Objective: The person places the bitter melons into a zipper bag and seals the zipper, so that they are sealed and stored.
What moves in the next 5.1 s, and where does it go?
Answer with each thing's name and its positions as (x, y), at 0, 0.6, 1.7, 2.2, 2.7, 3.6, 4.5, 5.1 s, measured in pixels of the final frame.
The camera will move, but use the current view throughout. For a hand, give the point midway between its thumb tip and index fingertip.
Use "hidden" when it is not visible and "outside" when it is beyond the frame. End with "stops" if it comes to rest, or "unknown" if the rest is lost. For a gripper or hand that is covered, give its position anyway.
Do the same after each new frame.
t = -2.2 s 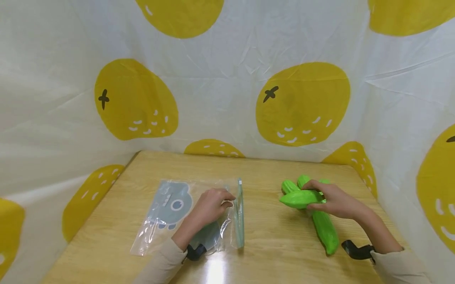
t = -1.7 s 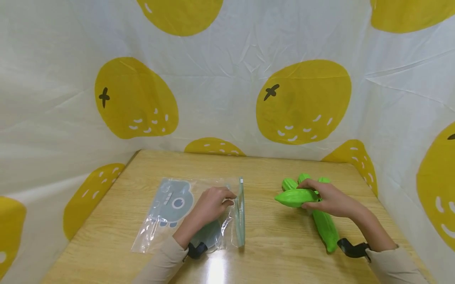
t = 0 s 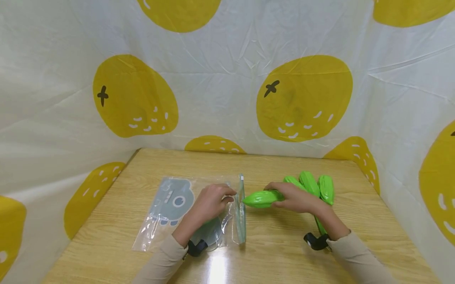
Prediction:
green bitter melon: (264, 199) (258, 202) (252, 206) (251, 206) (251, 206) (249, 206) (241, 208) (238, 208)
right hand: (273, 199) (267, 202) (262, 205) (263, 206) (263, 204) (263, 205) (253, 207) (253, 207)

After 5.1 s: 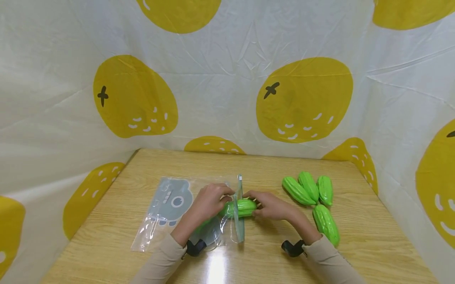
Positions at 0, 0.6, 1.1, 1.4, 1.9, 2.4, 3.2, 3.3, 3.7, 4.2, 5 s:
green bitter melon: (237, 208) (233, 210) (231, 211) (230, 211) (228, 211) (227, 212) (219, 213) (218, 213) (207, 213) stops
right hand: (252, 207) (249, 210) (248, 210) (247, 211) (247, 211) (247, 214) (242, 214) (241, 213) (235, 211) (240, 210) (263, 199)

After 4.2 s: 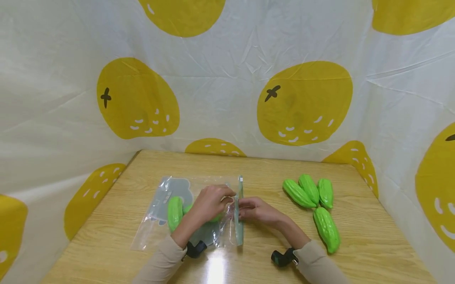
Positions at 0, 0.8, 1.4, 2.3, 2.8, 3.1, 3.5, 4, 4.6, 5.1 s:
green bitter melon: (326, 192) (326, 192) (326, 192) (326, 192) (326, 192) (326, 192) (327, 193) (328, 195) (333, 198) (337, 197)
right hand: (240, 212) (263, 200) (284, 191) (314, 181) (326, 181) (332, 184) (336, 188) (335, 192) (343, 200) (345, 201)

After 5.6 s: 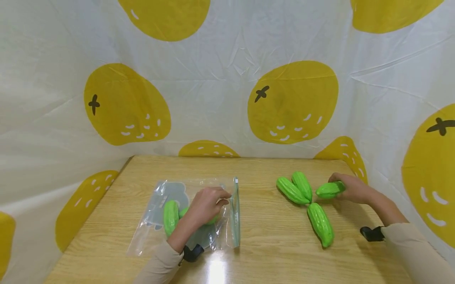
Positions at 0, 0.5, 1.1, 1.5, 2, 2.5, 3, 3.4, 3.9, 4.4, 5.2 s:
green bitter melon: (331, 189) (327, 187) (311, 187) (298, 190) (284, 194) (274, 201) (267, 208) (262, 209) (256, 211) (251, 213) (242, 217)
right hand: (338, 193) (333, 190) (316, 190) (305, 191) (290, 195) (281, 201) (274, 208) (270, 209) (265, 211) (261, 214) (256, 218)

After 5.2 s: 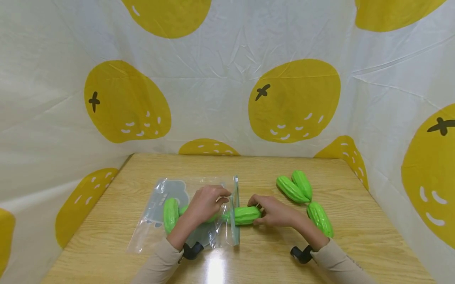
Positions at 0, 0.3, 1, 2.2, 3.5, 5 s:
green bitter melon: (242, 215) (239, 216) (233, 217) (217, 220) (203, 225) (202, 227)
right hand: (256, 217) (256, 217) (248, 218) (240, 218) (233, 217) (300, 173)

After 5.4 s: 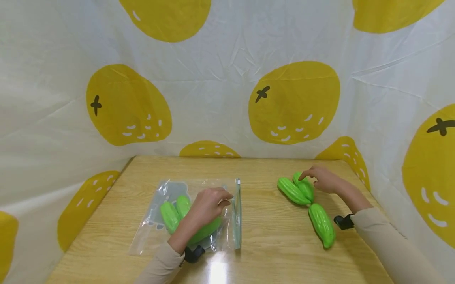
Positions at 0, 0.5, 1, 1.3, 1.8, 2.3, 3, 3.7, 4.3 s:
green bitter melon: (304, 186) (306, 187) (308, 190) (310, 189) (311, 191) (312, 191) (314, 190) (317, 183) (305, 182)
right hand: (314, 182) (314, 185) (318, 187) (319, 187) (321, 189) (321, 190) (322, 191) (322, 185) (309, 184)

